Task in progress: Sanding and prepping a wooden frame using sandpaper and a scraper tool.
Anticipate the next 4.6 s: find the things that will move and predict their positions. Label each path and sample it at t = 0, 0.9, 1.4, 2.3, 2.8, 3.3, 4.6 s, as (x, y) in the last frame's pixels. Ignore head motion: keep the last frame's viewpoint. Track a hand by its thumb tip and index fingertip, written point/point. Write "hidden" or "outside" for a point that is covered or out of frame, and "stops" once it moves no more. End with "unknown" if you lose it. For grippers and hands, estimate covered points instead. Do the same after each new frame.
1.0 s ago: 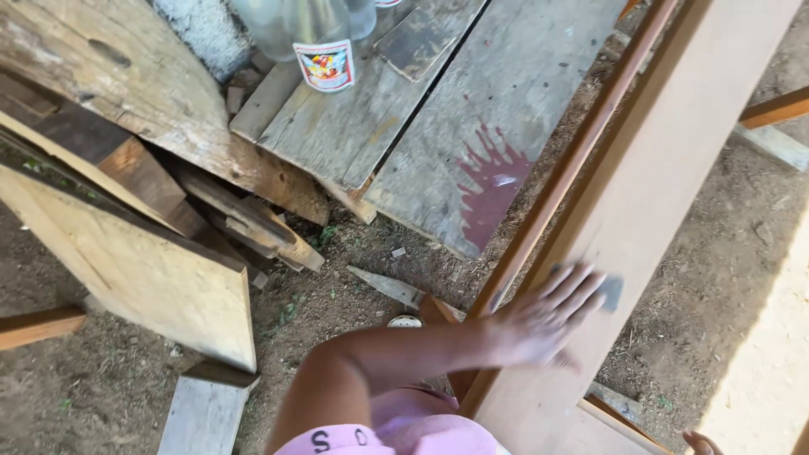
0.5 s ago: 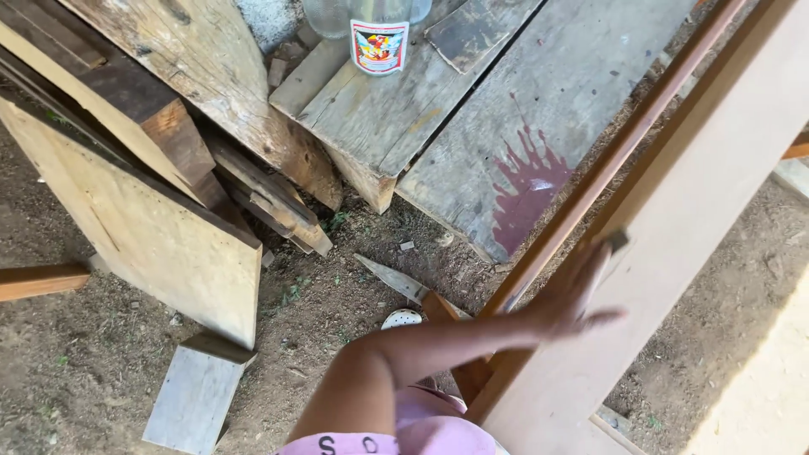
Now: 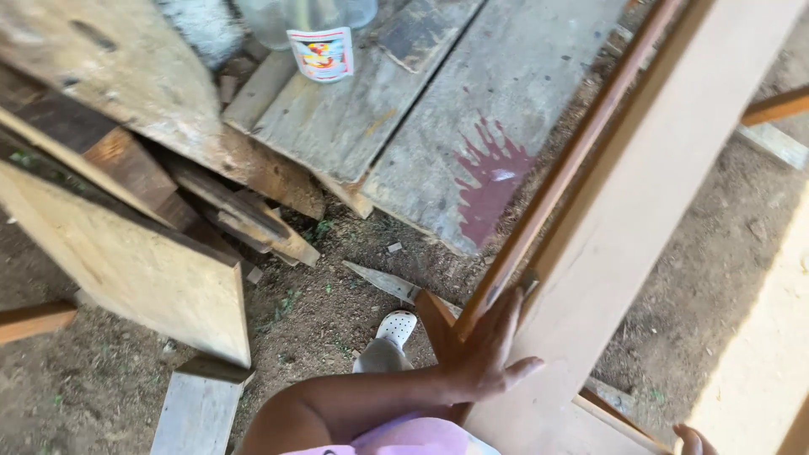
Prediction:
small folded piece of dark sandpaper: (527, 287) (518, 325) (485, 371) (473, 388) (467, 401) (459, 410) (505, 357)
left hand: (548, 357)/(520, 282) (531, 407)/(504, 321) (514, 430)/(473, 362) (495, 439)/(457, 377) (489, 452)/(458, 385) (474, 454)/(450, 393) (510, 423)/(493, 351)

